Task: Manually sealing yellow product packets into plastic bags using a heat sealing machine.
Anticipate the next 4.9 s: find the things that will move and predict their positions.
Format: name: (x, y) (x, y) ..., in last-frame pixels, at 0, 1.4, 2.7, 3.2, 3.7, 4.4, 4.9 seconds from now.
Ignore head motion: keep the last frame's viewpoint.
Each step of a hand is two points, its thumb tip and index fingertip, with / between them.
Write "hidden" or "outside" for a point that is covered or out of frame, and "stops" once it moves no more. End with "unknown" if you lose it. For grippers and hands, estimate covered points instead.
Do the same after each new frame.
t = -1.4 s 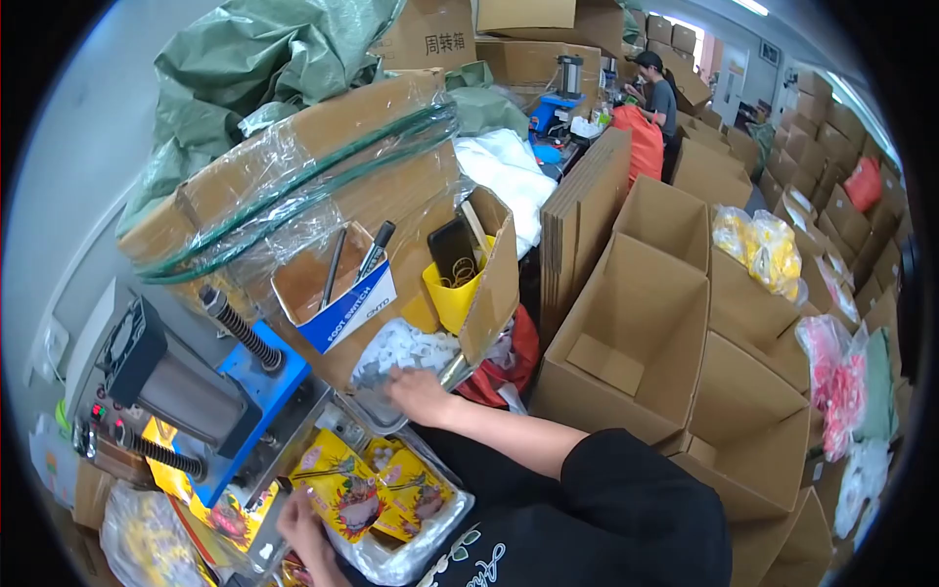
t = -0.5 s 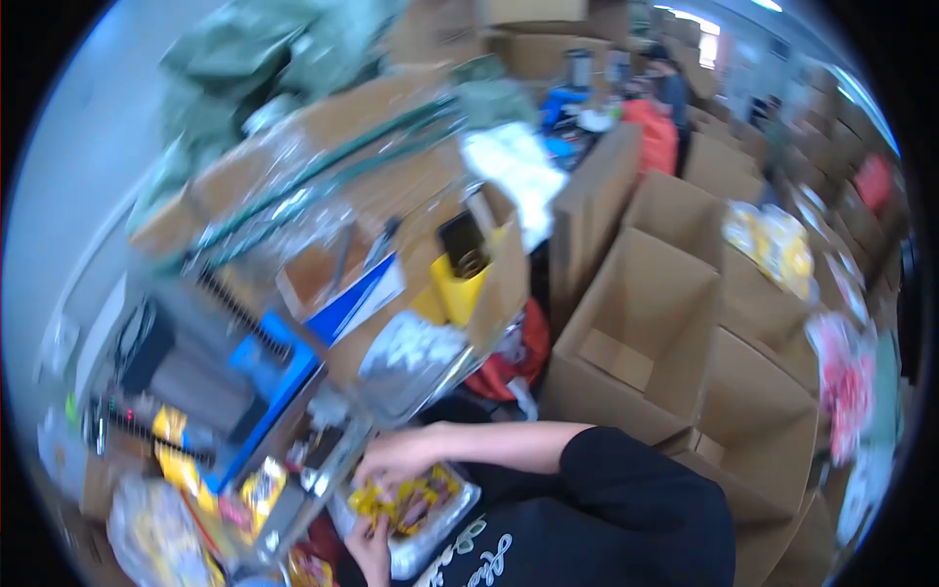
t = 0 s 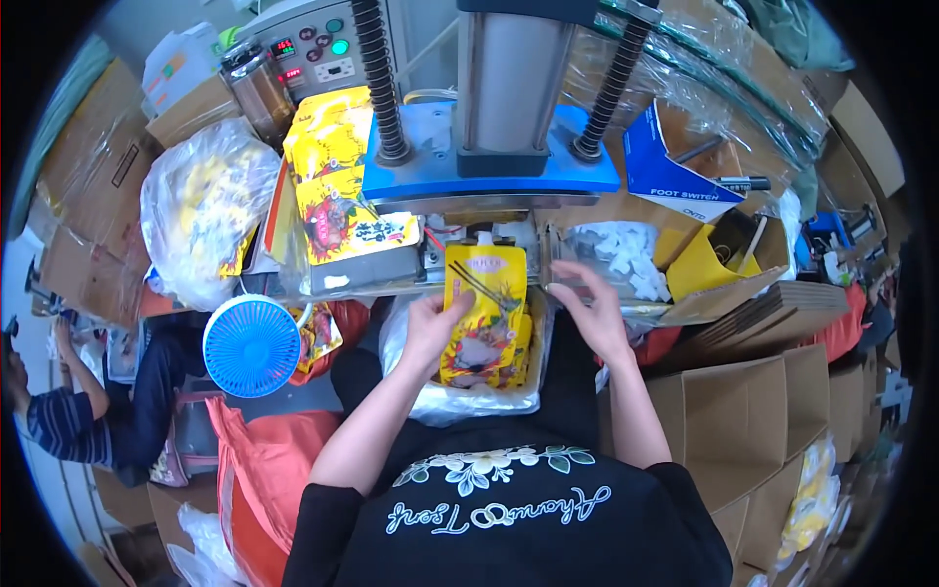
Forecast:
yellow printed pouch: (357, 220) (478, 344) (477, 270) hidden hidden hidden hidden
yellow printed pouch: hidden (356, 216) (452, 312) (485, 330) (487, 298) (493, 291) hidden
yellow printed pouch: hidden hidden (348, 212) (348, 212) (348, 212) (376, 262) (479, 345)
white plastic spout: hidden hidden (524, 288) (537, 298) (488, 229) hidden hidden
white plastic spout: hidden hidden hidden hidden hidden (586, 274) (498, 308)
left hand: (472, 294)/(475, 305) (467, 350)/(466, 351) (439, 335)/(439, 327) (469, 331)/(466, 326) (473, 276)/(482, 289) (373, 296)/(369, 282) (449, 347)/(453, 339)
right hand: (554, 291)/(554, 264) (501, 336)/(499, 310) (521, 297)/(518, 271) (532, 311)/(529, 285) (578, 246)/(583, 231) (584, 275)/(580, 261) (499, 316)/(504, 298)

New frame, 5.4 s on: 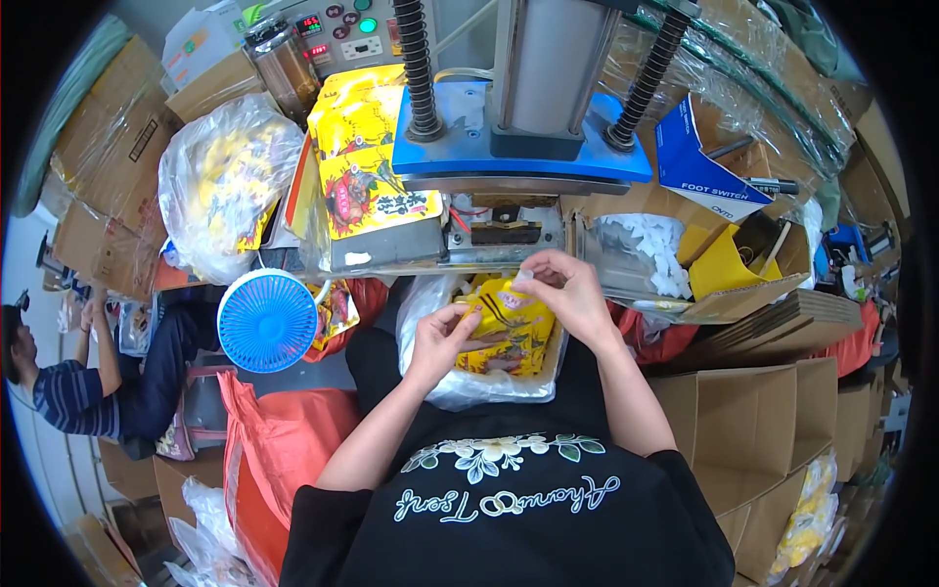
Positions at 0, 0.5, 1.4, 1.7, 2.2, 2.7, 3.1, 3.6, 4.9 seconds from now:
yellow printed pouch: (499, 320) (510, 285) (490, 308) hidden hidden hidden hidden hidden hidden
yellow printed pouch: (379, 195) (379, 195) (391, 228) (486, 304) (504, 286) (509, 277) (509, 277) hidden hidden
yellow printed pouch: hidden hidden hidden (378, 212) (378, 212) (381, 211) (445, 277) (498, 298) hidden
yellow printed pouch: hidden hidden hidden hidden hidden hidden (378, 207) (378, 207) (494, 326)
white plastic spout: hidden hidden (645, 241) (549, 272) (510, 215) hidden hidden hidden hidden
white plastic spout: hidden hidden hidden hidden hidden (620, 269) (579, 264) (504, 231) hidden
left hand: (479, 314)/(483, 312) (483, 255)/(493, 262) (396, 267)/(396, 254) (467, 310)/(463, 307) (497, 274)/(498, 284) (422, 257)/(396, 215) (438, 302)/(437, 297) (488, 288)/(489, 300) (482, 338)/(482, 343)
right hand: (519, 289)/(522, 271) (650, 267)/(668, 254) (639, 245)/(637, 246) (551, 282)/(549, 265) (597, 250)/(604, 234) (617, 275)/(618, 266) (581, 272)/(576, 252) (564, 258)/(568, 231) (508, 308)/(512, 289)

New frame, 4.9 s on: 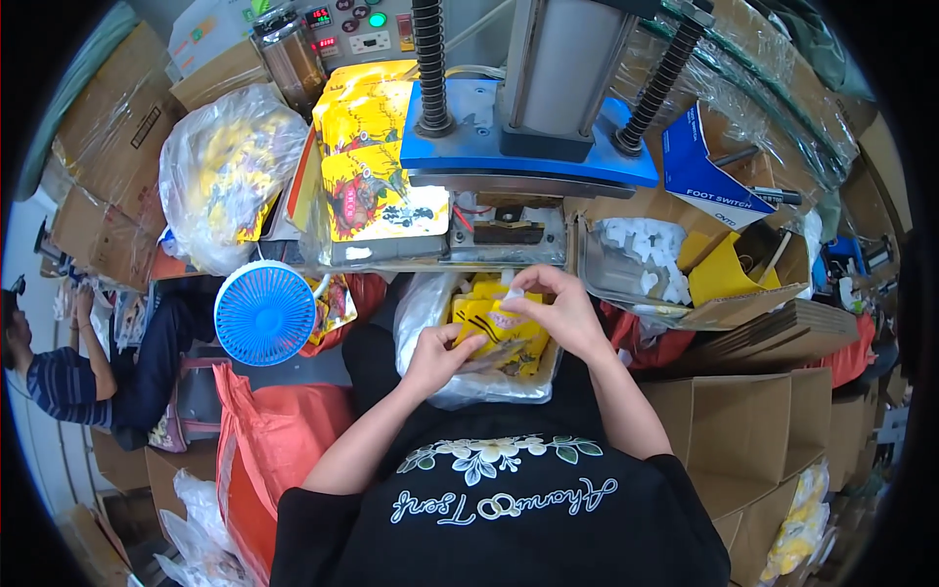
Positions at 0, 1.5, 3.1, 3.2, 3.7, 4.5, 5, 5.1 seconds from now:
yellow printed pouch: (384, 198) (492, 324) hidden hidden hidden hidden hidden hidden
yellow printed pouch: hidden (382, 194) (503, 293) (503, 289) (513, 266) hidden hidden hidden
yellow printed pouch: hidden hidden (381, 195) (381, 195) (375, 188) (497, 314) (499, 278) (507, 266)
white plastic spout: hidden hidden hidden hidden (598, 272) (520, 280) hidden hidden
left hand: (481, 337)/(481, 342) (479, 336)/(479, 338) (488, 289)/(488, 297) (488, 279)/(492, 288) (426, 240)/(402, 209) (483, 322)/(481, 328) (483, 248)/(481, 246) (443, 229)/(423, 210)
right hand: (510, 308)/(513, 289) (523, 304)/(516, 282) (562, 261)/(570, 235) (578, 254)/(585, 235) (597, 279)/(600, 267) (525, 290)/(522, 263) (595, 252)/(600, 236) (599, 249)/(602, 235)

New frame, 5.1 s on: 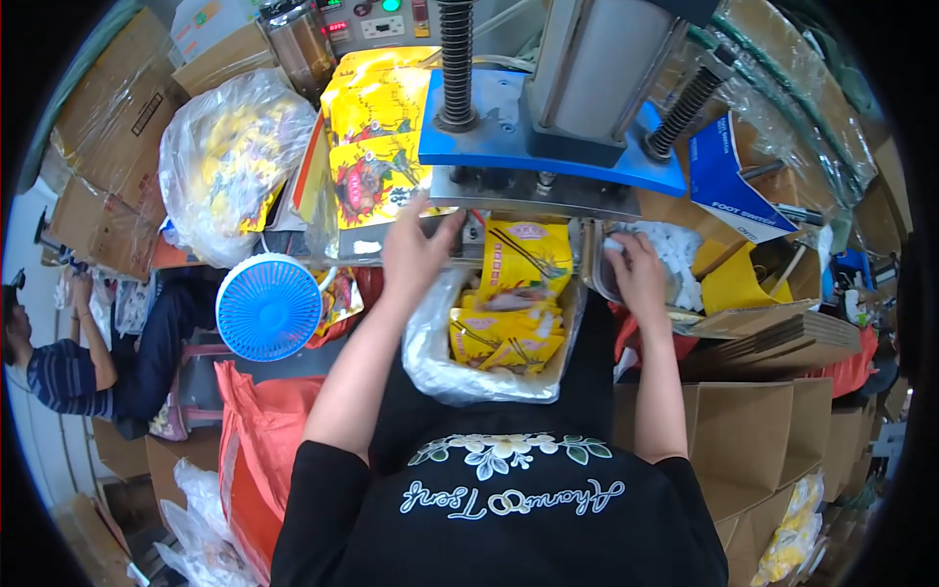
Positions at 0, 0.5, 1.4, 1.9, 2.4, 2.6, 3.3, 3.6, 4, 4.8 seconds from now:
yellow printed pouch: (384, 183) (456, 270) (522, 283) (529, 331) (529, 331) (529, 331) hidden hidden hidden hidden
yellow printed pouch: hidden (384, 186) (384, 186) (401, 237) (445, 269) (463, 281) (516, 320) (524, 283) (524, 268) hidden
yellow printed pouch: hidden hidden hidden hidden (388, 184) (388, 184) (388, 184) (388, 184) (379, 182) (508, 320)
white plastic spout: (612, 245) (587, 252) hidden hidden hidden hidden hidden hidden hidden hidden
white plastic spout: hidden hidden hidden (648, 249) (615, 255) (623, 270) (541, 288) (528, 212) hidden hidden
white plastic spout: hidden hidden hidden hidden hidden hidden hidden hidden (613, 264) (570, 299)
left hand: (457, 225)/(436, 204) (446, 293)/(445, 287) (502, 249)/(507, 258) (398, 264)/(395, 251) (511, 326)/(504, 318) (511, 325)/(503, 322) (498, 323)/(496, 323) (512, 264)/(517, 271) (434, 223)/(412, 189) (496, 322)/(490, 315)
right hand: (614, 251)/(617, 237) (591, 263)/(589, 235) (636, 249)/(646, 231) (644, 261)/(649, 235) (614, 272)/(617, 242) (625, 282)/(627, 255) (547, 295)/(540, 278) (619, 258)/(626, 240) (614, 264)/(617, 244) (572, 303)/(573, 290)

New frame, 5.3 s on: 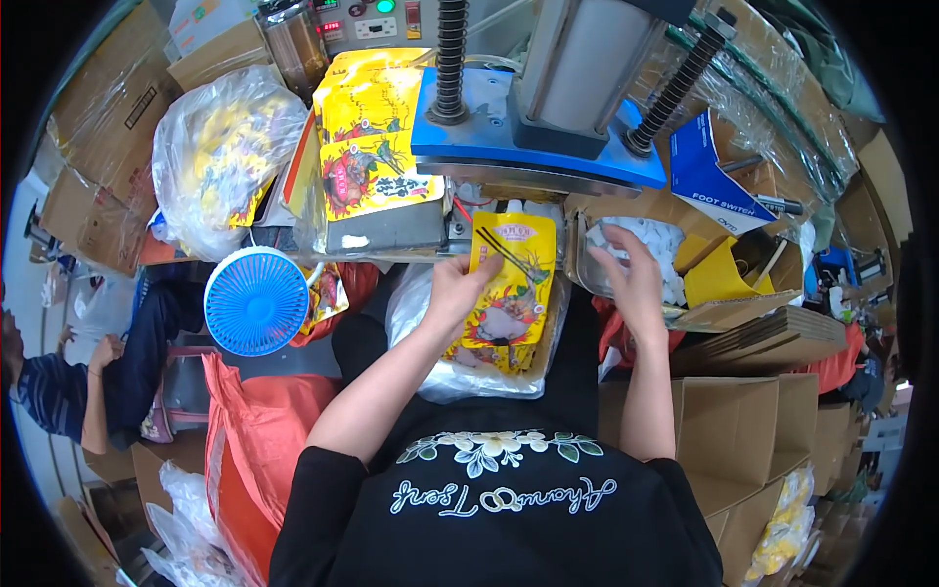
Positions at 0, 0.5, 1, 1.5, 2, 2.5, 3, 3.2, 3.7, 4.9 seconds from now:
yellow printed pouch: (377, 176) (374, 172) (455, 267) (504, 290) (509, 258) (509, 258) hidden hidden hidden hidden
yellow printed pouch: hidden hidden (376, 176) (376, 176) (376, 176) (437, 253) (497, 293) (515, 274) (512, 263) hidden
yellow printed pouch: hidden hidden hidden hidden hidden (379, 177) (379, 177) (379, 177) (388, 193) (509, 277)
white plastic spout: hidden hidden (561, 265) (515, 223) hidden hidden hidden hidden hidden hidden
white plastic spout: hidden hidden hidden hidden (592, 269) (572, 259) (510, 230) hidden hidden hidden
left hand: (499, 257)/(504, 268) (426, 221)/(399, 186) (444, 296)/(440, 291) (493, 280)/(493, 289) (454, 213)/(438, 194) (425, 281)/(424, 273) (484, 281)/(482, 287) (495, 249)/(499, 256) (422, 247)/(399, 200) (494, 243)/(499, 252)
right hand: (598, 256)/(610, 229) (606, 282)/(604, 271) (564, 275)/(562, 255) (570, 256)/(582, 229) (598, 276)/(597, 267) (576, 270)/(583, 252) (565, 263)/(577, 232) (632, 272)/(643, 258) (613, 270)/(610, 261) (597, 253)/(595, 232)

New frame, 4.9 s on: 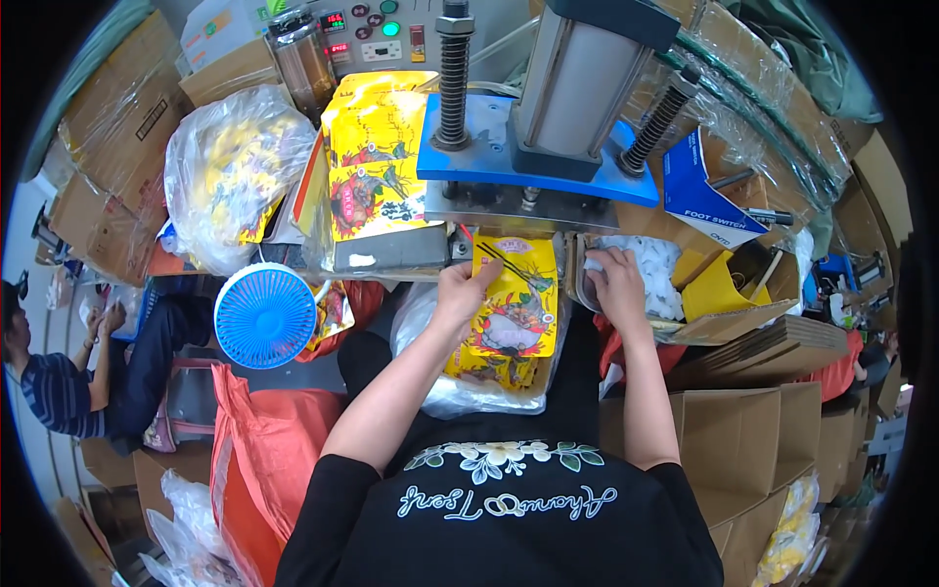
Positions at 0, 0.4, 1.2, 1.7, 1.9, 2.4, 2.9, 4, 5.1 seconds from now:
clear plastic liner bag: (458, 393) (458, 393) (458, 393) (417, 385) (420, 383) (436, 377) (482, 367) (572, 373) (480, 365)
yellow printed pouch: (381, 200) (396, 232) (398, 191) (398, 191) (398, 191) (398, 191) hidden hidden hidden
white plastic spout: (593, 263) (616, 268) hidden hidden hidden hidden hidden hidden hidden
left hand: (498, 262)/(502, 271) (412, 270)/(398, 230) (412, 284)/(390, 257) (437, 332)/(409, 317) (431, 318)/(407, 315) (426, 318)/(408, 321) (397, 350)/(386, 360) (375, 264)/(390, 263) (396, 298)/(409, 303)
right hand: (598, 270)/(595, 250) (615, 271)/(618, 258) (526, 339)/(520, 316) (490, 359)/(484, 341) (552, 329)/(558, 308) (569, 308)/(571, 300) (634, 337)/(626, 325) (605, 367)/(596, 361) (649, 344)/(645, 334)

